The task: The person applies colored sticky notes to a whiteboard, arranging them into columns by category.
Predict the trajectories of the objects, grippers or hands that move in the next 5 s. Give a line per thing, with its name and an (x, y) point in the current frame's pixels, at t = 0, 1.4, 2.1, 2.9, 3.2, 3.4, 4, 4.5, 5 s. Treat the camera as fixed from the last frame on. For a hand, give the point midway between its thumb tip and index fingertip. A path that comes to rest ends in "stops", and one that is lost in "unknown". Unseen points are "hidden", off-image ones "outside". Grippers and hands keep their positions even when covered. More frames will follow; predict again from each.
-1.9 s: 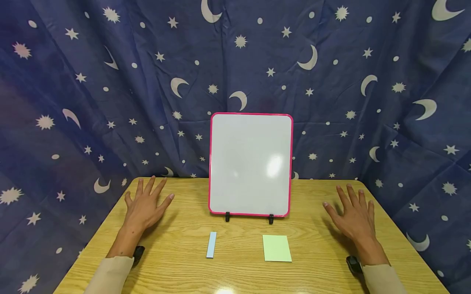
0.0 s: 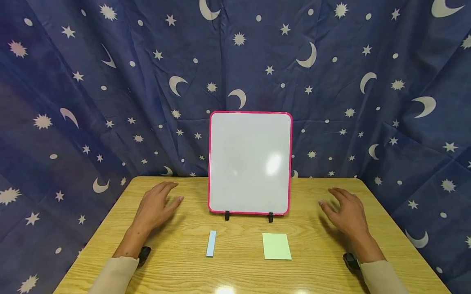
left hand: (179, 191) (207, 202) (215, 203) (234, 209) (239, 212) (242, 213) (254, 221) (259, 226) (265, 233)
right hand: (324, 197) (308, 201) (302, 203) (294, 208) (291, 210) (289, 211) (284, 218) (280, 224) (277, 233)

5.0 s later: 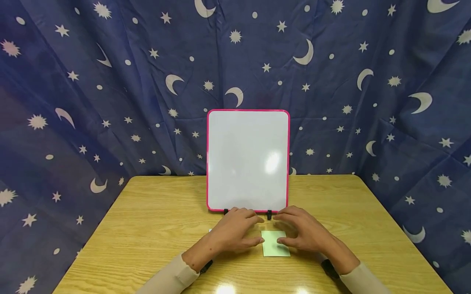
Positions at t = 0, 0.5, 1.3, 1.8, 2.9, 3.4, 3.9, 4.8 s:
left hand: (263, 231) (266, 240) (271, 247) (271, 246) (268, 248) (268, 247) (268, 245) (276, 246)
right hand: (275, 230) (273, 240) (273, 247) (272, 246) (272, 243) (272, 245) (273, 243) (274, 239)

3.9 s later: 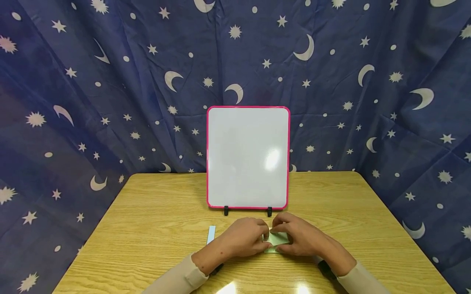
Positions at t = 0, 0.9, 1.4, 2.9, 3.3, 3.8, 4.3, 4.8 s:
light green square sticky note: (277, 238) (278, 235) (277, 232) (275, 231) (275, 229) (275, 227) (275, 225) (275, 223)
left hand: (268, 242) (277, 243) (277, 258) (273, 261) stops
right hand: (274, 240) (274, 235) (275, 235) (275, 234) (276, 231) (277, 229) stops

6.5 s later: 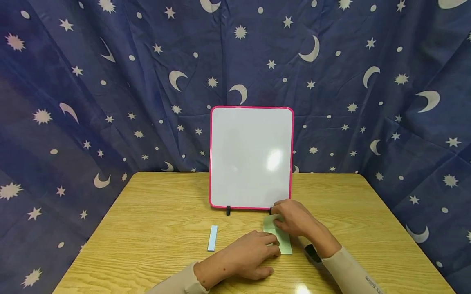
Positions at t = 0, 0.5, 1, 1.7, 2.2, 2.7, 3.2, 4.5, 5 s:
light green square sticky note: (276, 220) (276, 217) (271, 209) (271, 200) (270, 191) (269, 188) (270, 176) (271, 162) (271, 158)
right hand: (277, 221) (278, 219) (273, 210) (272, 201) (272, 193) (274, 189) (276, 179) (276, 163) (276, 160)

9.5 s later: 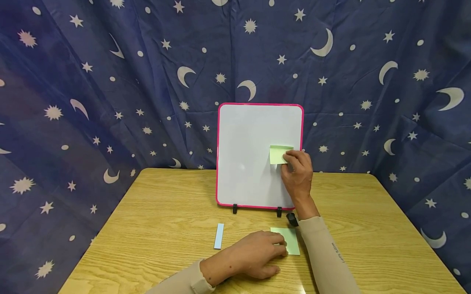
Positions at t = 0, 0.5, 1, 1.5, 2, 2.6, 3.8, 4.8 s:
left hand: (281, 262) (281, 262) (282, 262) (281, 261) (282, 241) (279, 195) (292, 157) (292, 157)

